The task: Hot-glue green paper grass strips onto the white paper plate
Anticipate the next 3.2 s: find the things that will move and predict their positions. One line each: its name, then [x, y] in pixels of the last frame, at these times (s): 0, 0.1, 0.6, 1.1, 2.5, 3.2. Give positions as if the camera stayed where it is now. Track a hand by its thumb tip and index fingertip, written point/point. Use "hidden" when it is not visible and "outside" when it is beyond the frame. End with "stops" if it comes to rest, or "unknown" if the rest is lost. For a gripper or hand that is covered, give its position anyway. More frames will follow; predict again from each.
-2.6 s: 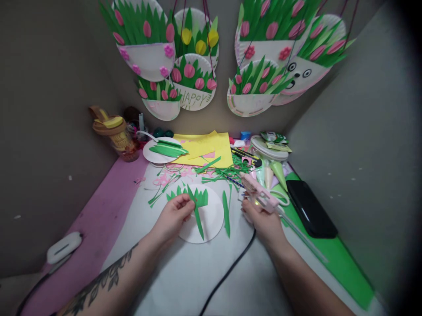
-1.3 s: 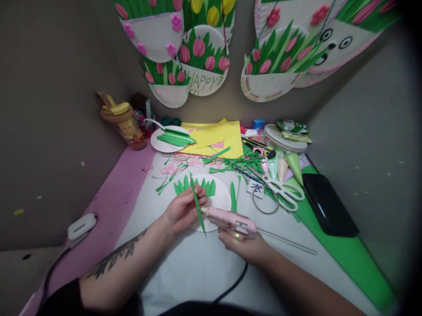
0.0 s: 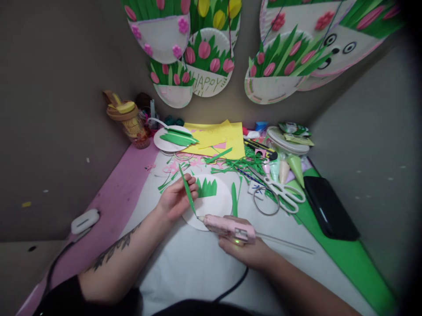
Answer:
pink hot glue gun: [232, 228] [231, 228] [252, 207] [249, 195] [270, 218] [272, 216]
white paper plate with green grass: [206, 202] [206, 202] [206, 202] [206, 201] [225, 186] [223, 187]
green paper grass strip: [188, 191] [188, 191] [181, 188] [179, 198] [235, 189] [234, 186]
left hand: [190, 179]/[185, 180] [190, 178]/[185, 180] [184, 178]/[180, 178] [182, 187]/[180, 187] [229, 187]/[235, 190] [233, 190]/[230, 193]
right hand: [220, 241]/[206, 221] [220, 241]/[206, 222] [230, 219]/[225, 210] [233, 202]/[231, 197] [250, 207]/[252, 203] [250, 206]/[252, 198]

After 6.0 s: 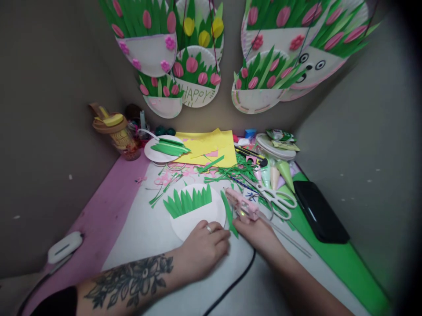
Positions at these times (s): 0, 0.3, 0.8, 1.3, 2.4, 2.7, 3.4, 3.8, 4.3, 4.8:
pink hot glue gun: [244, 207] [247, 208] [253, 208] [244, 227] [241, 234] [240, 235] [251, 205] [247, 201] [267, 216] [262, 225]
white paper plate with green grass: [197, 214] [197, 214] [197, 214] [197, 214] [197, 214] [197, 214] [197, 214] [201, 219] [215, 199] [212, 199]
green paper grass strip: [228, 212] [225, 216] [204, 199] [204, 212] [200, 203] [197, 199] [188, 195] [190, 201] [193, 202] [208, 200]
left hand: [231, 252]/[227, 245] [216, 227]/[225, 222] [206, 200]/[202, 205] [210, 203]/[204, 210] [205, 197]/[200, 202] [203, 195]/[197, 197] [191, 190]/[186, 194] [193, 195]/[188, 200] [197, 201]/[200, 203] [209, 200]/[215, 204]
right hand: [235, 220]/[231, 207] [231, 226]/[235, 226] [243, 214]/[235, 213] [228, 239]/[224, 228] [229, 244]/[213, 228] [228, 244]/[211, 228] [232, 214]/[233, 206] [228, 215]/[233, 207] [239, 213]/[244, 206] [240, 220]/[242, 212]

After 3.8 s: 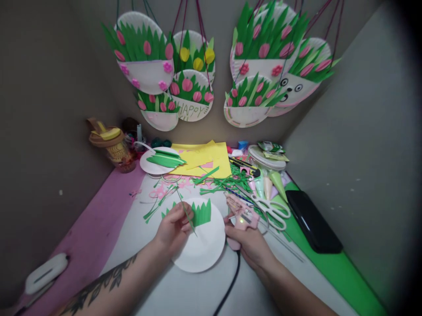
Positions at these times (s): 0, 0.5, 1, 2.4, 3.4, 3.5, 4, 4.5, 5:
pink hot glue gun: [243, 213] [263, 229] [258, 239] [256, 242] [253, 216] [253, 215] [240, 214] [240, 214] [245, 217]
white paper plate with green grass: [197, 233] [211, 212] [208, 213] [206, 215] [207, 217] [205, 218] [194, 225] [196, 227] [198, 227]
green paper grass strip: [187, 214] [189, 216] [205, 214] [224, 218] hidden hidden hidden hidden hidden
left hand: [189, 208]/[184, 214] [193, 215]/[196, 217] [205, 215]/[211, 218] [218, 225]/[216, 228] [224, 239]/[220, 230] [225, 242]/[221, 231] [218, 243]/[209, 232] [197, 238]/[197, 234] [200, 269]/[202, 232]
right hand: [224, 229]/[229, 219] [236, 226]/[240, 218] [236, 233]/[238, 225] [236, 235]/[236, 226] unknown

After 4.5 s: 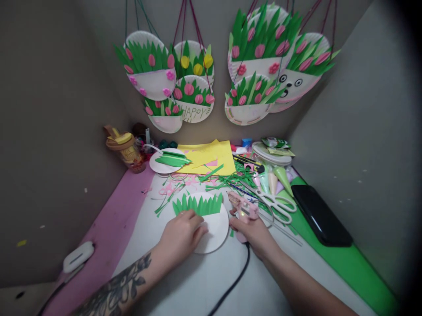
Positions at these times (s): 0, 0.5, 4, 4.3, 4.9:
pink hot glue gun: [244, 208] [248, 210] [248, 206] [252, 206] [240, 235]
green paper grass strip: hidden hidden [174, 163] [181, 175] [202, 211]
left hand: [204, 229]/[203, 226] [207, 258]/[208, 224] [166, 164]/[166, 165] [176, 178]/[175, 178] [204, 207]/[202, 207]
right hand: [230, 218]/[232, 213] [230, 221]/[236, 210] [237, 215]/[238, 218] [237, 212]/[236, 214] [227, 244]/[227, 239]

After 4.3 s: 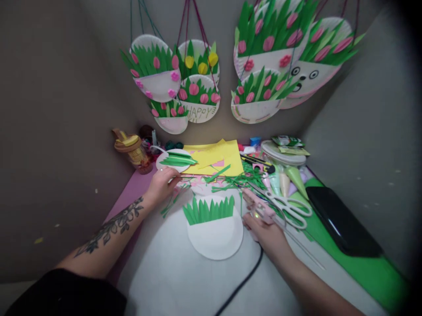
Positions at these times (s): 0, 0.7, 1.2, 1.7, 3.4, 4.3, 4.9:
pink hot glue gun: [262, 210] [248, 240] [246, 244] [244, 249] hidden [285, 252] [281, 251]
green paper grass strip: [187, 176] [207, 214] [209, 218] [204, 213] [200, 216] [214, 242] [226, 235]
left hand: [181, 179]/[181, 179] [210, 209]/[208, 209] [213, 216]/[209, 214] [208, 210]/[205, 209] [200, 209]/[198, 211] [209, 238]/[216, 239] [222, 232]/[228, 235]
right hand: [245, 216]/[244, 217] [235, 249]/[234, 244] [234, 251]/[238, 253] [233, 256]/[238, 262] unknown

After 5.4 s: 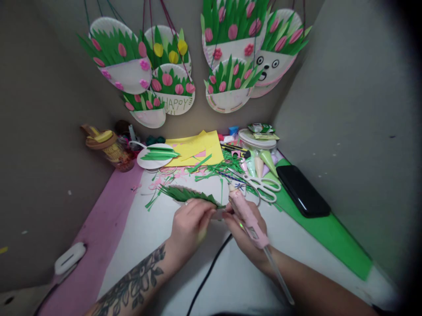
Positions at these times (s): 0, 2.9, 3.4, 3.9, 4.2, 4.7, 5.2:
pink hot glue gun: [249, 219] [235, 191] [234, 190] [234, 189] [242, 189] [226, 173] [223, 164]
white paper plate with green grass: [195, 203] [194, 210] [192, 210] [196, 204] [196, 199] [180, 175] [179, 165]
left hand: [211, 210]/[214, 211] [202, 230]/[201, 227] [201, 239]/[199, 212] [197, 238]/[200, 212] [199, 217]/[199, 201] [174, 184]/[178, 179] [172, 172]/[179, 169]
right hand: [227, 212]/[228, 207] [221, 199]/[220, 196] [219, 201]/[222, 195] [220, 200]/[223, 198] [222, 198]/[225, 195] [205, 178]/[212, 174] [204, 166]/[211, 163]

